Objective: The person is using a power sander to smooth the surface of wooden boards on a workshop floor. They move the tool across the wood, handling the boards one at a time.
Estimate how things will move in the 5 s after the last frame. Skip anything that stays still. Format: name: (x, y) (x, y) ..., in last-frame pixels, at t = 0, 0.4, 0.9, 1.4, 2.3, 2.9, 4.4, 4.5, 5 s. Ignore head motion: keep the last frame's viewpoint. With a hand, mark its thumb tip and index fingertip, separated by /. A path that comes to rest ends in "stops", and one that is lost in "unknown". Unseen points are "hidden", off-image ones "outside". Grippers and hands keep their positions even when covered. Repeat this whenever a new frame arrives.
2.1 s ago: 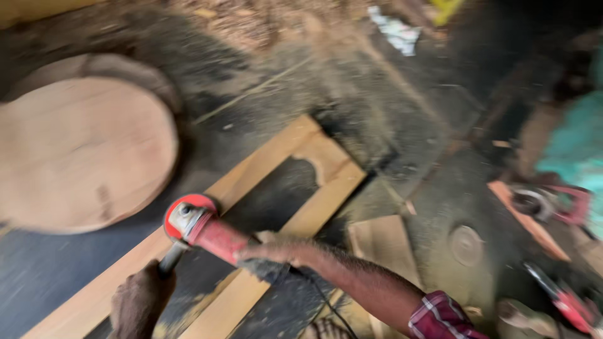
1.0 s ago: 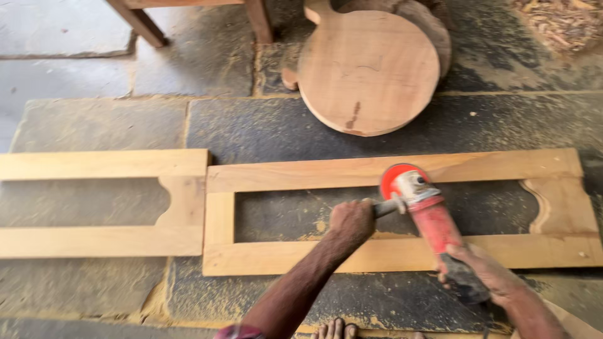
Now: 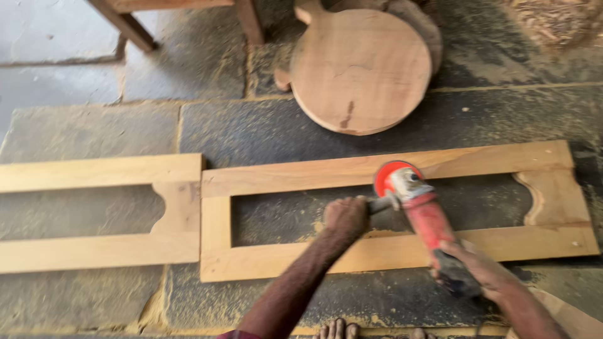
red angle grinder sander: (426, 218) (361, 210) (404, 198) (392, 204) (466, 223) (559, 223) outside outside outside
left hand: (364, 208)/(359, 210) (308, 202)/(305, 201) (346, 191)/(340, 190) (335, 198)/(328, 203) (406, 202)/(398, 201) (496, 187)/(487, 181) (536, 192)/(527, 190) (542, 191)/(532, 188) (537, 177)/(523, 173)
right hand: (443, 243)/(436, 254) (377, 232)/(371, 235) (421, 219)/(414, 228) (404, 223)/(399, 234) (493, 254)/(480, 261) (583, 251)/(553, 252) outside/(590, 275) outside/(590, 274) outside/(591, 253)

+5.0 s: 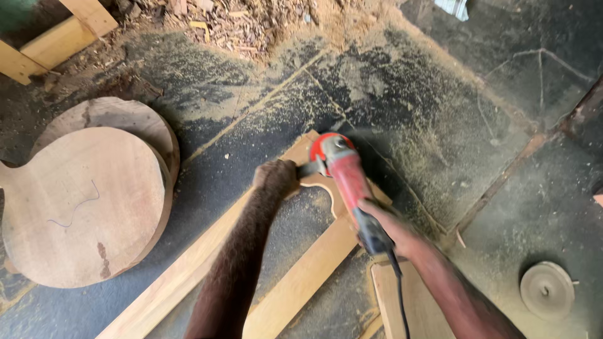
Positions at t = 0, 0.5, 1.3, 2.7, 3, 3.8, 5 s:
red angle grinder sander: (351, 185) (349, 200) (379, 202) (332, 210) (314, 209) (315, 199) (324, 180)
left hand: (294, 179)/(286, 182) (288, 194)/(283, 194) (325, 184)/(318, 184) (277, 202)/(271, 204) (260, 202)/(252, 205) (263, 203)/(256, 205) (273, 179)/(269, 182)
right hand: (363, 203)/(358, 217) (360, 223)/(355, 235) (394, 239)/(382, 228) (343, 235)/(338, 240) (322, 229)/(321, 233) (324, 222)/(325, 231) (338, 200)/(337, 206)

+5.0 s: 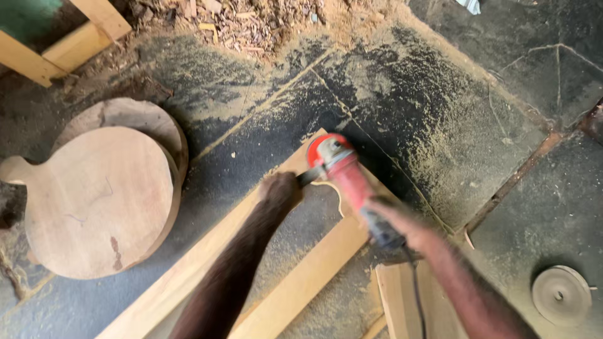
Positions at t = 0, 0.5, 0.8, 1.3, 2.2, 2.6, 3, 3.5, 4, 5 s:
red angle grinder sander: (351, 184) (291, 236) (355, 212) (253, 280) (225, 319) (300, 239) (330, 201) (278, 243) (398, 259) (375, 235)
left hand: (299, 183)/(295, 186) (240, 246)/(236, 245) (302, 217)/(296, 218) (201, 307)/(200, 298) outside (245, 263)/(248, 255) (281, 210)/(277, 212) (227, 258)/(224, 263) (331, 255)/(329, 255) (322, 218)/(312, 220)
right hand: (369, 203)/(365, 210) (303, 257)/(306, 247) (374, 235)/(373, 242) (270, 300)/(285, 287) outside/(251, 336) (317, 259)/(328, 269) (348, 218)/(351, 225) (293, 266)/(309, 274) (414, 281)/(405, 299) (390, 264)/(382, 271)

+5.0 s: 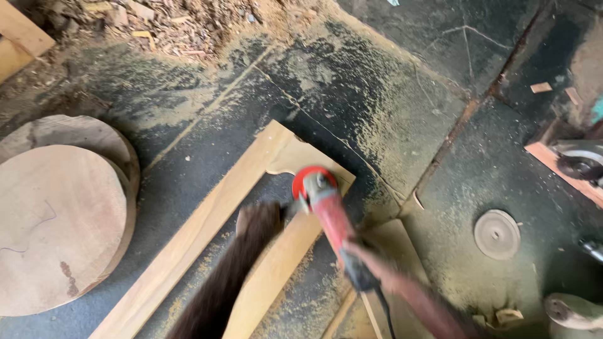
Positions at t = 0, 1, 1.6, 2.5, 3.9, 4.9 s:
red angle grinder sander: (333, 218) (345, 196) (338, 224) (340, 218) (345, 230) (332, 208)
left hand: (281, 212)/(272, 215) (289, 188)/(284, 187) (287, 219)/(277, 227) (286, 213)/(277, 216) (288, 228)/(283, 227) (280, 205)/(270, 208)
right hand: (349, 243)/(343, 252) (357, 209)/(349, 225) (356, 251)/(349, 258) (356, 241)/(350, 245) (358, 253)/(354, 265) (345, 228)/(347, 247)

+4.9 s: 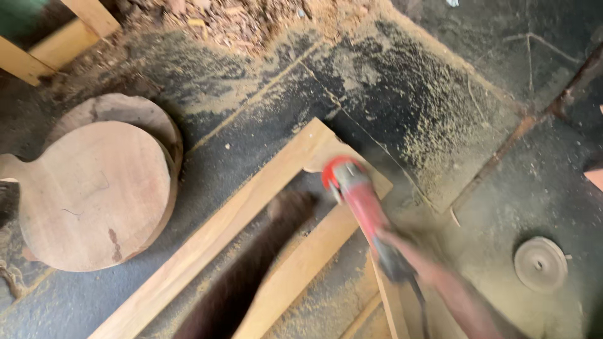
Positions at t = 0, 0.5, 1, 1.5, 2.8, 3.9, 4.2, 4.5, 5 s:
red angle grinder sander: (365, 209) (352, 205) (331, 181) (381, 231) (355, 202) (370, 210) (359, 221) (323, 275) (379, 225)
long wooden frame with carved cutout: (245, 254) (245, 254) (245, 254) (244, 251) (215, 232) stops
left hand: (312, 200)/(303, 201) (298, 192)/(292, 190) (286, 174)/(272, 156) (265, 325)/(244, 291) (305, 188)/(291, 191) (314, 191)/(305, 190) (302, 210)/(294, 213) (270, 278)/(261, 277) (324, 223)/(318, 224)
right hand: (378, 231)/(376, 251) (364, 237)/(355, 242) (340, 202)/(337, 203) (384, 259)/(376, 268) (365, 232)/(358, 236) (379, 237)/(372, 239) (371, 257)/(371, 251) (344, 315)/(343, 299) (394, 252)/(389, 256)

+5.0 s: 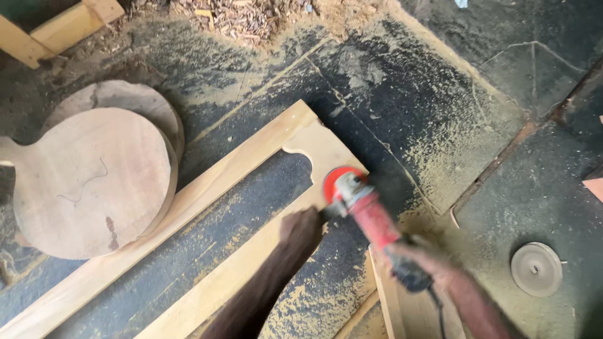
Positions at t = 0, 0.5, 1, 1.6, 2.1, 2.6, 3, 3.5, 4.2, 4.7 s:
red angle grinder sander: (374, 222) (366, 236) (314, 278) (368, 239) (378, 222) (372, 225) (327, 271) (365, 245) (353, 241) outside
left hand: (320, 220)/(313, 221) (308, 231)/(302, 234) (261, 283)/(253, 281) (312, 235)/(309, 239) (321, 221)/(314, 225) (320, 218)/(308, 223) (272, 279)/(268, 282) (304, 243)/(300, 244) (297, 251)/(294, 255) outside
right hand: (388, 248)/(384, 254) (378, 266)/(372, 269) (343, 312)/(332, 286) (387, 267)/(375, 271) (394, 252)/(386, 256) (390, 254)/(380, 258) (343, 302)/(342, 294) (377, 273)/(368, 281) (367, 260)/(368, 271) outside

